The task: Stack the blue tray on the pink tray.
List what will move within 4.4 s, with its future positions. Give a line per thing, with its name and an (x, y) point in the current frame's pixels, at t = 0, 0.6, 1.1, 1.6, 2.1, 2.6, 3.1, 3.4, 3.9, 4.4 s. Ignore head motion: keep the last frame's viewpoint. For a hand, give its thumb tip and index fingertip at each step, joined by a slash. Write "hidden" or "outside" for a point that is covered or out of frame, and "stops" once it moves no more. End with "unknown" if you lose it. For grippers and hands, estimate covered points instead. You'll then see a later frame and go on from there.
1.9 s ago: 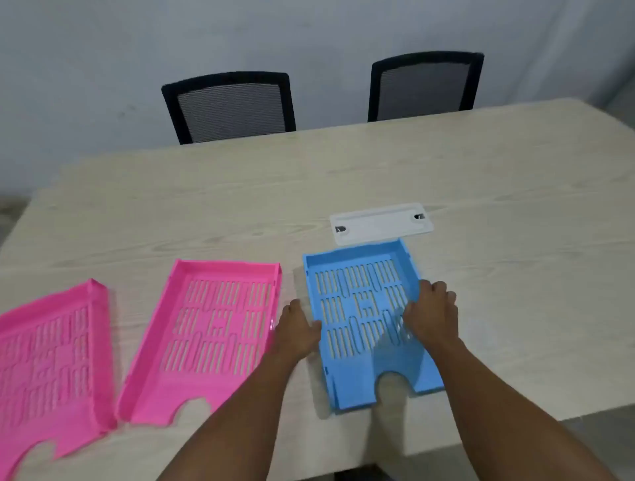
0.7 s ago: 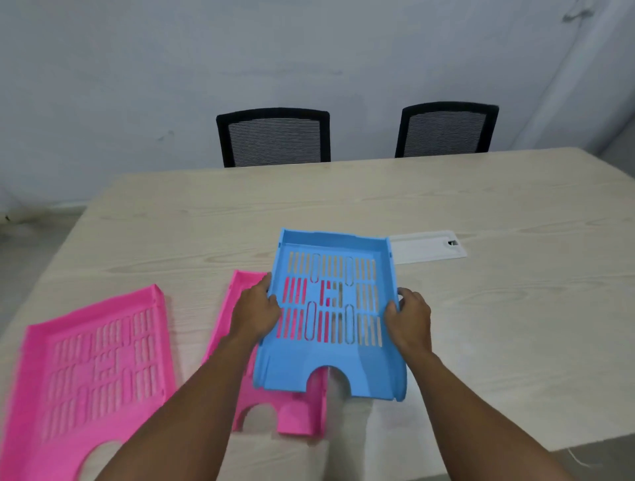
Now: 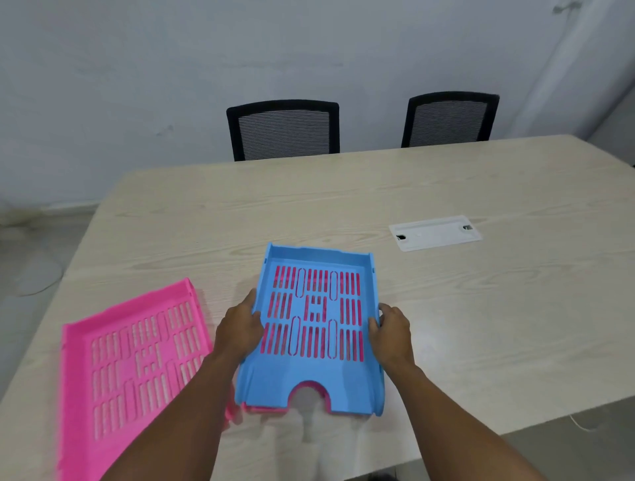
blue plastic letter tray: (315, 321) (313, 315) (336, 314) (336, 308) (340, 316) (336, 317) stops
left hand: (256, 310)/(259, 288) (260, 310)/(260, 307) (287, 317)/(290, 317) (288, 310)/(289, 311) (286, 321)/(289, 326) (288, 322)/(287, 328) (279, 315)/(278, 321) (271, 314)/(261, 313) (282, 331)/(284, 325) (281, 329)/(281, 325)
right hand: (363, 315)/(368, 309) (363, 306)/(367, 302) (385, 294)/(383, 296) (385, 288)/(384, 285) (382, 293)/(382, 292) (379, 297)/(380, 297) (378, 288)/(384, 281) (349, 276)/(354, 266) (380, 298)/(383, 285) (381, 294)/(384, 282)

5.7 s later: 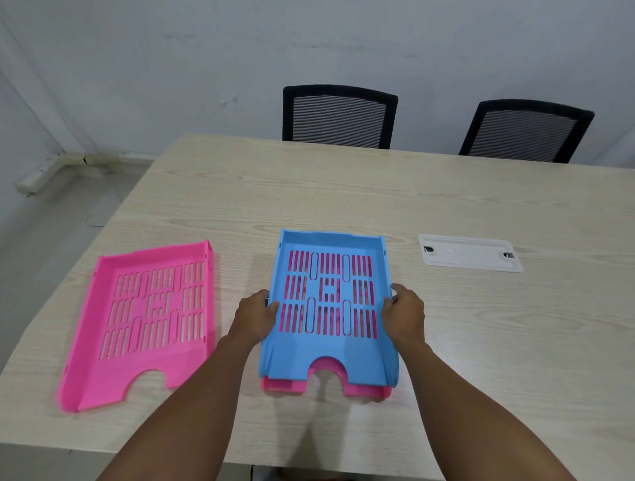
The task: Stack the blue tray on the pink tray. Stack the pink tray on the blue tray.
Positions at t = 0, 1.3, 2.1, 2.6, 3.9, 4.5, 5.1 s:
pink plastic letter tray: (155, 315) (155, 315) (171, 299) (282, 281) (332, 296) (333, 293) (333, 299)
left hand: (277, 299)/(276, 299) (119, 327)/(117, 320) (79, 337)/(92, 325) (215, 301)/(208, 292) (275, 298)/(275, 298) (277, 297)/(273, 298) (279, 286)/(271, 303)
right hand: (386, 296)/(391, 285) (219, 290)/(228, 279) (230, 287)/(229, 290) (344, 284)/(349, 285) (396, 300)/(390, 299) (397, 300)/(390, 301) (395, 289)/(393, 300)

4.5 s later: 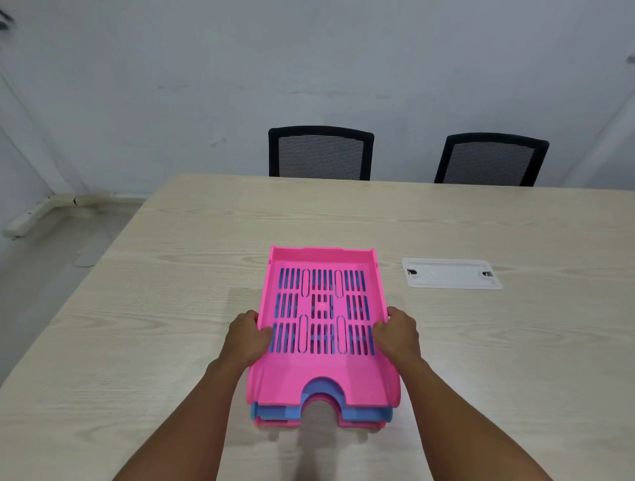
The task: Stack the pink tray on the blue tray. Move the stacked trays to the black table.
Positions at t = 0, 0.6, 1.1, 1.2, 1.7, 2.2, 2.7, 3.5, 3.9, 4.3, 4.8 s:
blue plastic letter tray: (321, 333) (321, 333) (321, 334) (321, 334) (300, 330) (133, 393) outside outside outside outside outside
pink plastic letter tray: (320, 344) (320, 344) (321, 344) (321, 344) (301, 339) (141, 399) outside outside outside outside outside
pink plastic letter tray: (321, 319) (321, 325) (321, 323) (321, 323) (300, 320) (109, 395) outside outside outside outside outside
left hand: (267, 326)/(263, 327) (269, 315)/(261, 333) (272, 314)/(287, 325) (276, 317)/(287, 325) (250, 330)/(259, 334) (24, 462)/(66, 445) outside unknown
right hand: (383, 322)/(376, 323) (380, 312)/(379, 322) (383, 310)/(360, 321) (381, 311)/(360, 322) (355, 303)/(337, 316) (171, 336)/(163, 358) outside outside outside outside outside

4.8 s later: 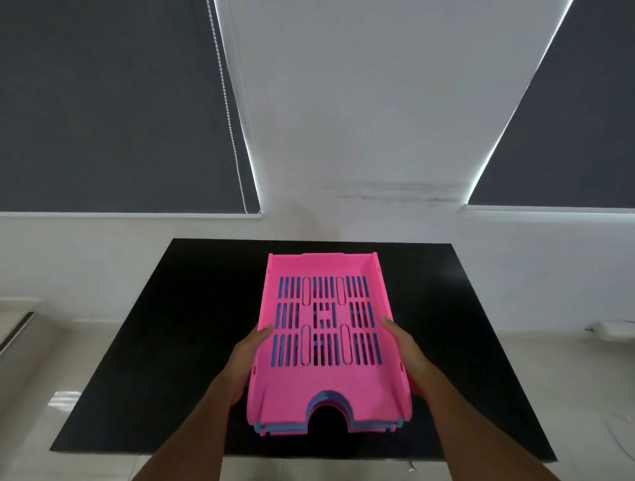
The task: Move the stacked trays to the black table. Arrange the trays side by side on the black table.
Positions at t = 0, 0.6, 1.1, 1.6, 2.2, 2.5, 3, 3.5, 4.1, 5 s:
blue plastic letter tray: (325, 340) (316, 321) (316, 321) (316, 321) (316, 321) (316, 321) (316, 321) (316, 321) (315, 322) (362, 305)
pink plastic letter tray: (325, 348) (317, 329) stops
pink plastic letter tray: (325, 330) (316, 312) (316, 311) (296, 296) (190, 315) (180, 329) (192, 335) stops
left hand: (274, 331)/(282, 331) (268, 311)/(274, 307) (264, 308)/(262, 301) (233, 294)/(235, 290) (107, 316)/(115, 322) (98, 328)/(107, 330) (119, 342)/(129, 345) (174, 325)/(169, 314) (271, 330)/(263, 313) (309, 298)/(316, 286)
right hand: (379, 319)/(364, 327) (363, 305)/(352, 311) (366, 306)/(371, 299) (352, 288)/(346, 298) (240, 306)/(235, 307) (223, 322)/(223, 322) (232, 341)/(238, 328) (249, 306)/(255, 298) (361, 333)/(371, 318) (421, 318)/(422, 317)

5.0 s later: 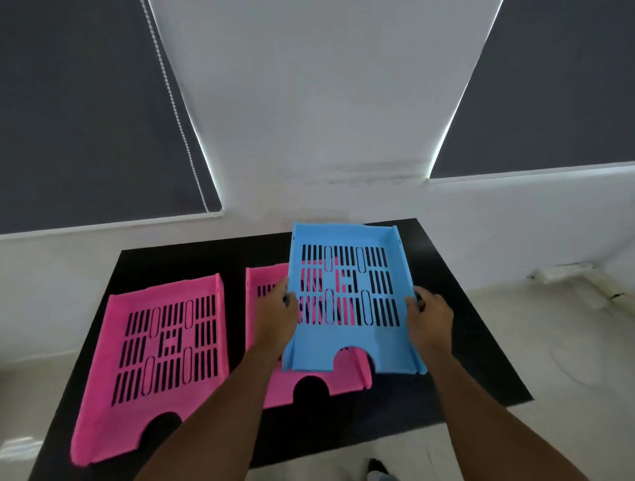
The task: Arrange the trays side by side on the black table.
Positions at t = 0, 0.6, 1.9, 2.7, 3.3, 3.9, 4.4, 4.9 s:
blue plastic letter tray: (347, 293) (427, 293) (403, 306) (404, 303) (396, 305) stops
pink plastic letter tray: (167, 355) (167, 355) (167, 355) (179, 350) (196, 340) stops
left hand: (295, 295)/(300, 281) (391, 298)/(382, 280) (250, 345)/(233, 336) (257, 338)/(234, 334) (257, 339)/(243, 327) (258, 344)/(241, 333) (258, 345)/(240, 334) (265, 353)/(243, 328)
right hand: (409, 296)/(409, 296) (494, 286)/(491, 281) (462, 319)/(459, 309) (360, 313)/(365, 300) (353, 320)/(359, 304) (354, 322)/(361, 305) (354, 321)/(361, 305) (358, 325)/(359, 322)

